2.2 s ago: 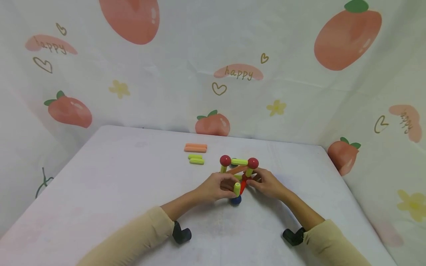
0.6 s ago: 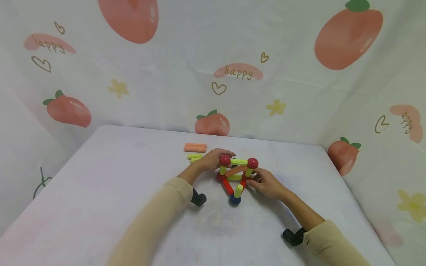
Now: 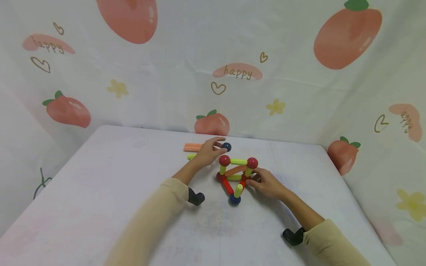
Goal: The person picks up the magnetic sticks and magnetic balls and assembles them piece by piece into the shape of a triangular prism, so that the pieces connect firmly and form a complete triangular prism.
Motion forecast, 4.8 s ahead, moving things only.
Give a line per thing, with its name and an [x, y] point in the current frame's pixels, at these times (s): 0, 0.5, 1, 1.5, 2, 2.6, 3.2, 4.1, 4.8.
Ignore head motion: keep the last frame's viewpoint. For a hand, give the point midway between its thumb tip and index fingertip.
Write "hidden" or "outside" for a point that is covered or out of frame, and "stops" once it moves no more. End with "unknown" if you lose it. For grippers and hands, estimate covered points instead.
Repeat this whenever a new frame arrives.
blue magnetic ball: [226, 147] [236, 155] [241, 181] stops
long orange magnetic stick: [192, 149] [192, 149] [192, 149] [192, 149] [192, 149] [196, 150] [193, 148] [223, 181] [229, 182]
left hand: [225, 147] [234, 155] [240, 182] [230, 172] [192, 148] [184, 149] [184, 145] [215, 172] [225, 164]

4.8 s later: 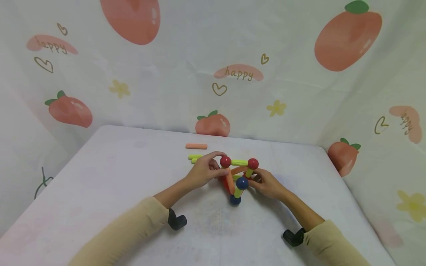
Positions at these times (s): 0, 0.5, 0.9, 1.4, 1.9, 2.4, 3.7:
short yellow-green magnetic stick: [194, 161] [194, 161] [198, 161] [200, 164] [222, 172] [235, 173] [233, 157]
left hand: [226, 165] [204, 160] [195, 161] [198, 159] [213, 158] [225, 159] [227, 180]

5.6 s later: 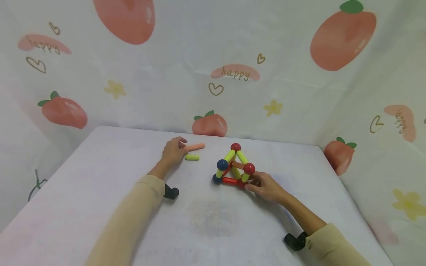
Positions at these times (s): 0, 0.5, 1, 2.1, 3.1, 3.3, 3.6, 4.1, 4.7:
long orange magnetic stick: [194, 147] [202, 162] [204, 174] [230, 182] [228, 193] [228, 193] [228, 193] [231, 181] [236, 173]
left hand: [184, 146] [190, 158] [193, 172] [222, 174] [224, 169] [219, 183] [218, 202] [224, 185] [233, 171]

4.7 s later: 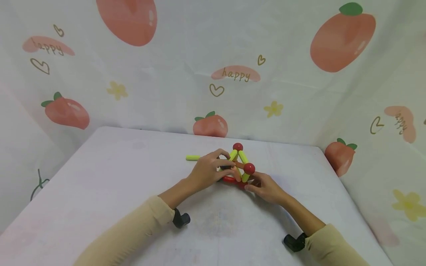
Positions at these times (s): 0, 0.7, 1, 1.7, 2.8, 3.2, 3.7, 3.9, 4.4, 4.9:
short yellow-green magnetic stick: [192, 158] [192, 158] [192, 158] [192, 158] [199, 153] [231, 161] [237, 166] [234, 164] stops
left hand: [233, 171] [228, 171] [227, 168] [216, 163] [199, 150] [233, 160] [239, 167] [235, 166] stops

